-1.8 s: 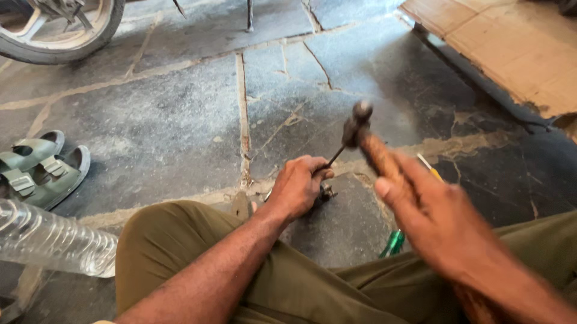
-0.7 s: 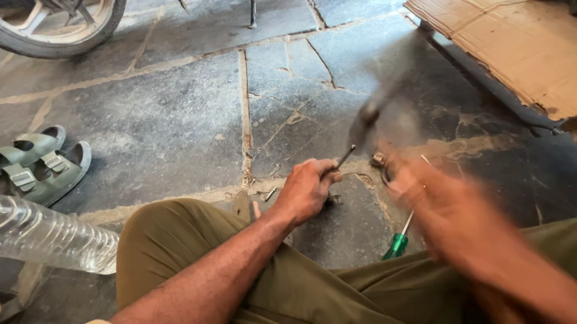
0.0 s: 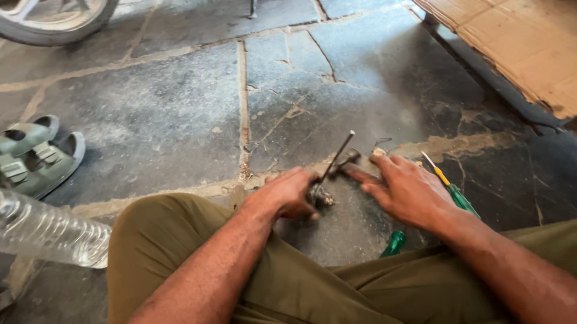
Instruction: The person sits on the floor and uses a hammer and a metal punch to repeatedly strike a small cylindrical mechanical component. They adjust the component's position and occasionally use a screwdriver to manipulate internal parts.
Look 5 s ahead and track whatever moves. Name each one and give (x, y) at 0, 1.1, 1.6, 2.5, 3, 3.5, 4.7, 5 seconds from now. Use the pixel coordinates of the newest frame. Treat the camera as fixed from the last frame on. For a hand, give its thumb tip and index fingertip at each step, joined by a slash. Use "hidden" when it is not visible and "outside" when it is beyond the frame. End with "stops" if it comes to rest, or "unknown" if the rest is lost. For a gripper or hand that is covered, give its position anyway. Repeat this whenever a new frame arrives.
ball-peen hammer with wooden handle: (368, 178) (349, 169) stops
thin metal punch: (334, 159) (378, 163) (363, 168) (361, 178) (355, 179) (356, 189) (376, 168) (378, 169)
small cylindrical metal component: (316, 194) (333, 197) (331, 189) (330, 185) (330, 192) (330, 193) (328, 161) (330, 162)
left hand: (315, 216)/(321, 175) (334, 222)/(330, 191) (336, 210)/(329, 184) (336, 203)/(329, 183) (333, 215)/(324, 192) (335, 217)/(330, 187) (338, 186)/(337, 155) (341, 184)/(329, 159)
right hand: (365, 186)/(373, 153) (392, 139)/(377, 160) (373, 157)/(359, 166) (364, 167)/(355, 176) (352, 181)/(353, 185) (349, 189)/(351, 198) (396, 156)/(376, 162) (401, 152)/(377, 166)

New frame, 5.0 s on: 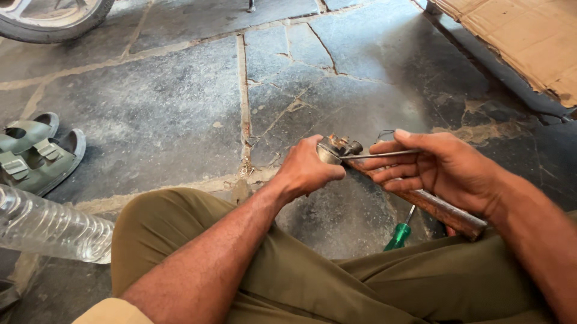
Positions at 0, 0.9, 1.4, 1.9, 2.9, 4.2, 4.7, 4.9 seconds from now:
ball-peen hammer with wooden handle: (413, 195) (413, 195) (413, 195) (413, 195) (413, 195) (435, 136) (425, 144) (411, 144)
thin metal punch: (379, 155) (382, 143) (375, 156) (374, 158) (361, 159) (353, 141) (360, 136) (364, 144)
small cylindrical metal component: (331, 150) (334, 145) (336, 183) (334, 185) (334, 186) (338, 179) (343, 177) (336, 188)
left hand: (342, 171)/(329, 147) (355, 171)/(330, 136) (340, 210)/(333, 164) (337, 193)/(332, 166) (335, 185)/(335, 163) (344, 154)/(338, 162) (344, 159)/(343, 158) (344, 175)/(354, 163)
right hand: (401, 137)/(377, 152) (388, 152)/(379, 153) (383, 167)/(380, 154) (377, 159)/(376, 146) (362, 150)/(365, 138) (423, 110)/(420, 116) (414, 142)/(412, 136) (401, 161)/(410, 159)

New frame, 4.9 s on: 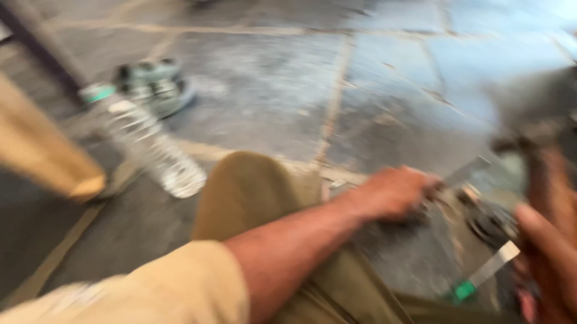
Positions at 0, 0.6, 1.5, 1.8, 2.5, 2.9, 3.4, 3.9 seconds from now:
ball-peen hammer with wooden handle: (552, 193) (528, 208) outside outside outside outside outside outside
thin metal punch: (458, 175) (444, 176) (447, 167) (442, 158) (441, 163) stops
small cylindrical metal component: (417, 212) (409, 216) (450, 211) stops
left hand: (424, 200)/(438, 191) (412, 196)/(421, 192) (442, 183)/(422, 188) (437, 176)/(437, 177) (442, 174)/(441, 183) (442, 176)/(432, 183) (437, 177)/(428, 183) (443, 181)/(432, 182)
right hand: (502, 205)/(510, 206) (495, 208)/(510, 212) (520, 207)/(529, 191) (524, 207)/(527, 191) (519, 205)/(519, 194) (520, 203)/(521, 194) (523, 205)/(524, 193) (553, 185)/(574, 132)

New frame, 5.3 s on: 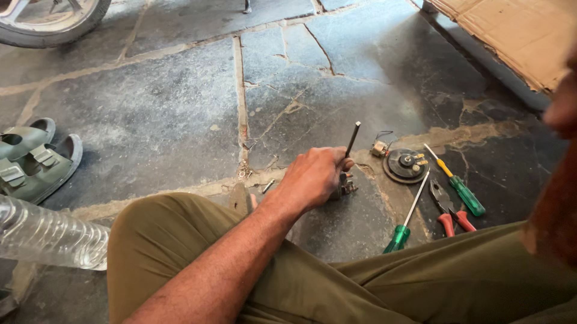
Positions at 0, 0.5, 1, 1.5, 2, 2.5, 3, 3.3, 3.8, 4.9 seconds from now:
ball-peen hammer with wooden handle: (557, 212) (440, 155) (438, 143) (436, 114) (435, 144) (433, 162) (434, 162) (422, 162) hidden (360, 175)
thin metal punch: (350, 148) (344, 147) (348, 150) (349, 152) (345, 147) (327, 149) (332, 158) (338, 162) (338, 162) (319, 158)
left hand: (348, 161)/(340, 169) (341, 161)/(340, 164) (345, 163)/(345, 164) (346, 165)/(340, 169) (335, 166)/(335, 169) (333, 163)/(331, 170) (334, 171)/(335, 172) (335, 172)/(339, 171) (337, 174)/(338, 173) (327, 167)/(323, 171)
right hand: (401, 162)/(410, 118) (421, 165)/(432, 116) (417, 154)/(434, 102) (409, 169)/(417, 128) (423, 165)/(434, 126) (413, 174)/(425, 132) (413, 171)/(426, 129) (400, 175)/(413, 127) (388, 195)/(394, 156) (355, 180)/(360, 148)

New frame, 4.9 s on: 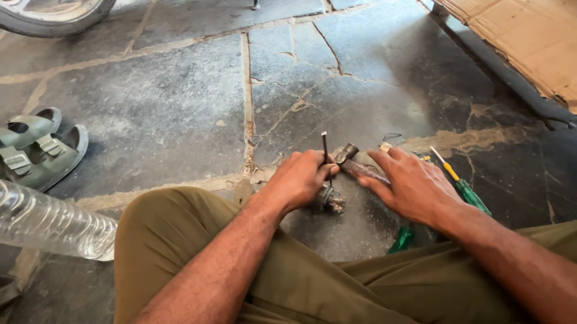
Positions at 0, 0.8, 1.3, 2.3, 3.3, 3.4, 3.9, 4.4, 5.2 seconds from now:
ball-peen hammer with wooden handle: (370, 176) (394, 198) (394, 198) (394, 198) (384, 182) (391, 169) (495, 142) (439, 181) (436, 176)
thin metal punch: (326, 157) (368, 145) (379, 159) (374, 162) (365, 158) (365, 155) (359, 154) (357, 156) (348, 152)
small cylindrical metal component: (325, 198) (323, 198) (341, 188) (347, 190) (358, 192) (359, 192) (344, 196) stops
left hand: (335, 166)/(330, 170) (319, 211)/(329, 182) (333, 206)/(334, 172) (348, 207)/(340, 174) (361, 170)/(362, 166) (360, 171)/(358, 169) (355, 170)/(352, 167) (358, 167)/(355, 165) (348, 164)/(348, 163)
right hand: (363, 180)/(369, 148) (381, 133)/(371, 135) (395, 146)/(387, 149) (384, 152)/(380, 154) (391, 197)/(396, 180) (394, 177)/(404, 169) (475, 168)/(484, 122) (434, 197)/(443, 157) (431, 192)/(438, 146)

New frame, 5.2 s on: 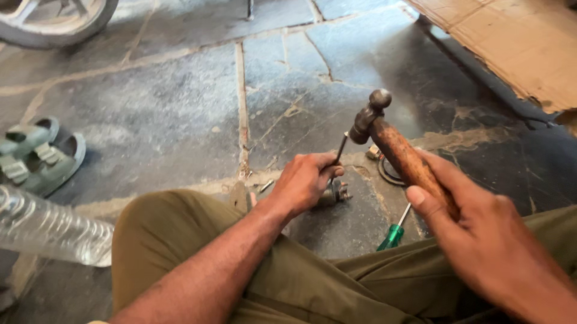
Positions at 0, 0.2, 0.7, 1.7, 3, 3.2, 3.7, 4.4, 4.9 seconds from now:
ball-peen hammer with wooden handle: (417, 173) (432, 152) (424, 134) (425, 170) (395, 152) (375, 157) (413, 127) (422, 128) (419, 132)
right hand: (417, 191)/(423, 147) (426, 173)/(440, 135) (424, 170)/(433, 128) (425, 185)/(435, 152) (395, 169)/(404, 148) (369, 167)/(375, 146) (408, 137)/(416, 116) (421, 145)/(430, 118) (418, 149)/(424, 121)

